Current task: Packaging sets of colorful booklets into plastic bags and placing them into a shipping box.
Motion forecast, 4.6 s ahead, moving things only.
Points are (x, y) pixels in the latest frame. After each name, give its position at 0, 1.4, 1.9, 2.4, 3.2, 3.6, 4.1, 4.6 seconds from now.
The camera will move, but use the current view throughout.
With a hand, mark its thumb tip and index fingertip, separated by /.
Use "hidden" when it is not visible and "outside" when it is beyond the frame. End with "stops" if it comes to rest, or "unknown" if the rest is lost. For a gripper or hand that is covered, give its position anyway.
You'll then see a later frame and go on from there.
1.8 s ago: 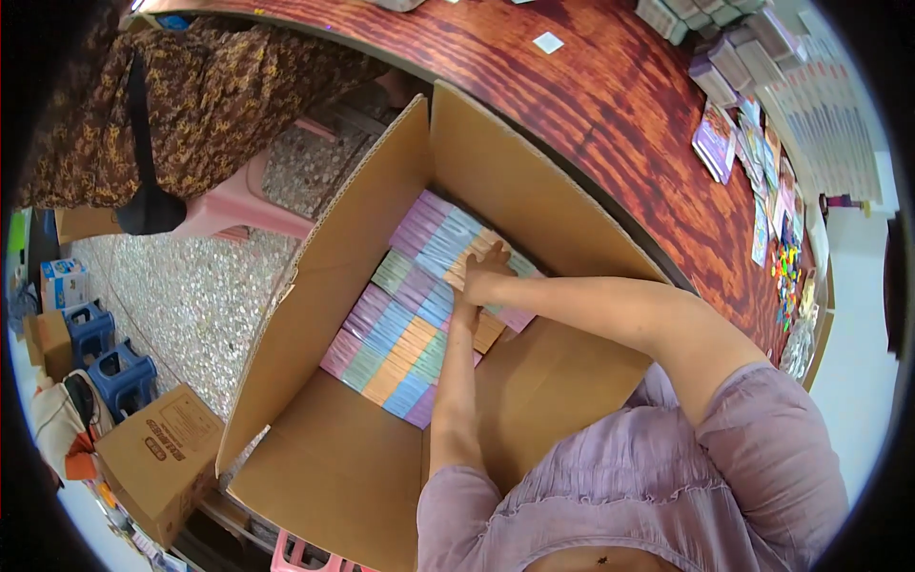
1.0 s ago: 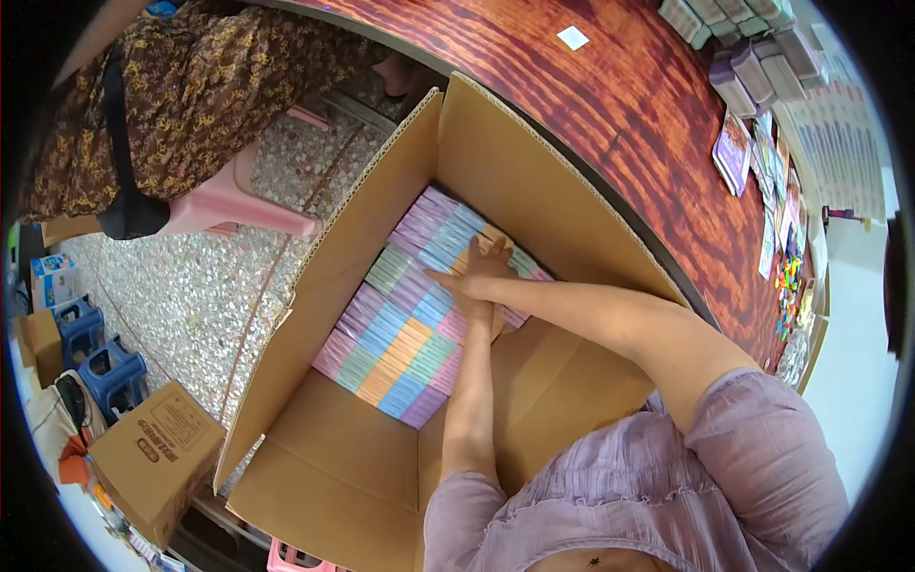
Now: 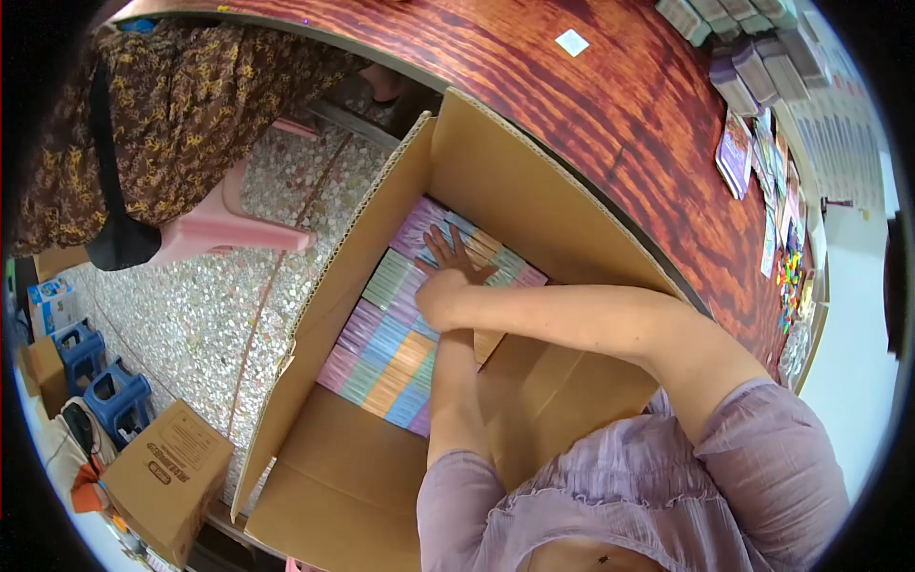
white cardboard tray: hidden hidden (856, 128) hidden (615, 92) (608, 55) (623, 67) (659, 86)
left hand: (492, 269)/(453, 224) (451, 298)/(418, 271) (449, 297)/(415, 290) (477, 294)/(432, 281) (553, 309)/(529, 249) (605, 202)/(604, 185) (612, 208)/(605, 188) (706, 174)/(703, 99)
right hand: (423, 331)/(419, 298) (876, 188)/(871, 173) unknown

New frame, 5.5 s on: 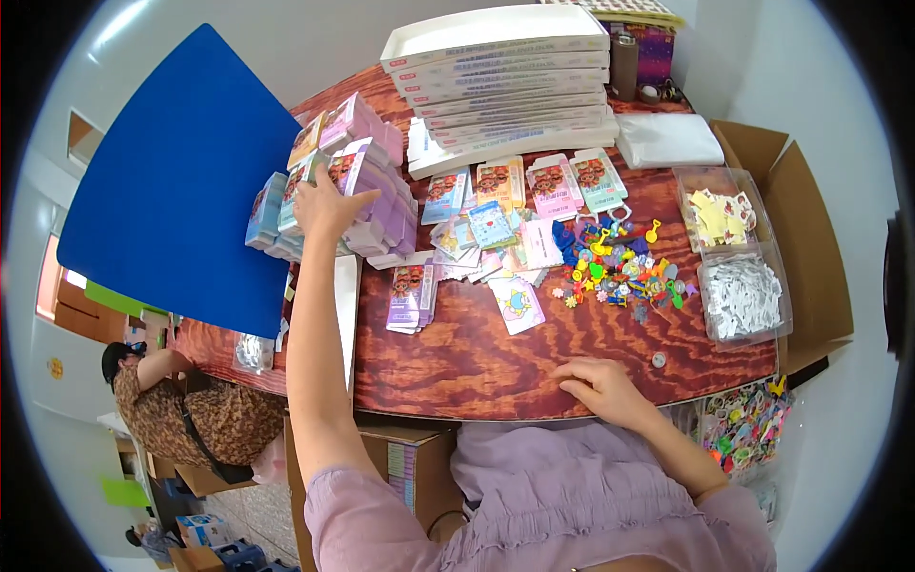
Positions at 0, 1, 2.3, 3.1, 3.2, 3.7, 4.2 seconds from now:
bundle of flat purple cartons: (347, 172) (496, 355) (501, 377) (401, 311) (389, 320) (401, 302) (406, 301)
left hand: (375, 195)/(319, 167) (485, 365)/(456, 325) (467, 377)/(487, 356) (374, 316)/(380, 298) (373, 314)/(376, 297) (385, 301)/(385, 291) (389, 304)/(386, 290)
right hand: (565, 384)/(558, 376) (504, 356)/(510, 314) (569, 370)/(565, 370) (660, 91)/(659, 81) (641, 88)/(638, 73) (532, 214)/(520, 209) (428, 254)/(422, 250)

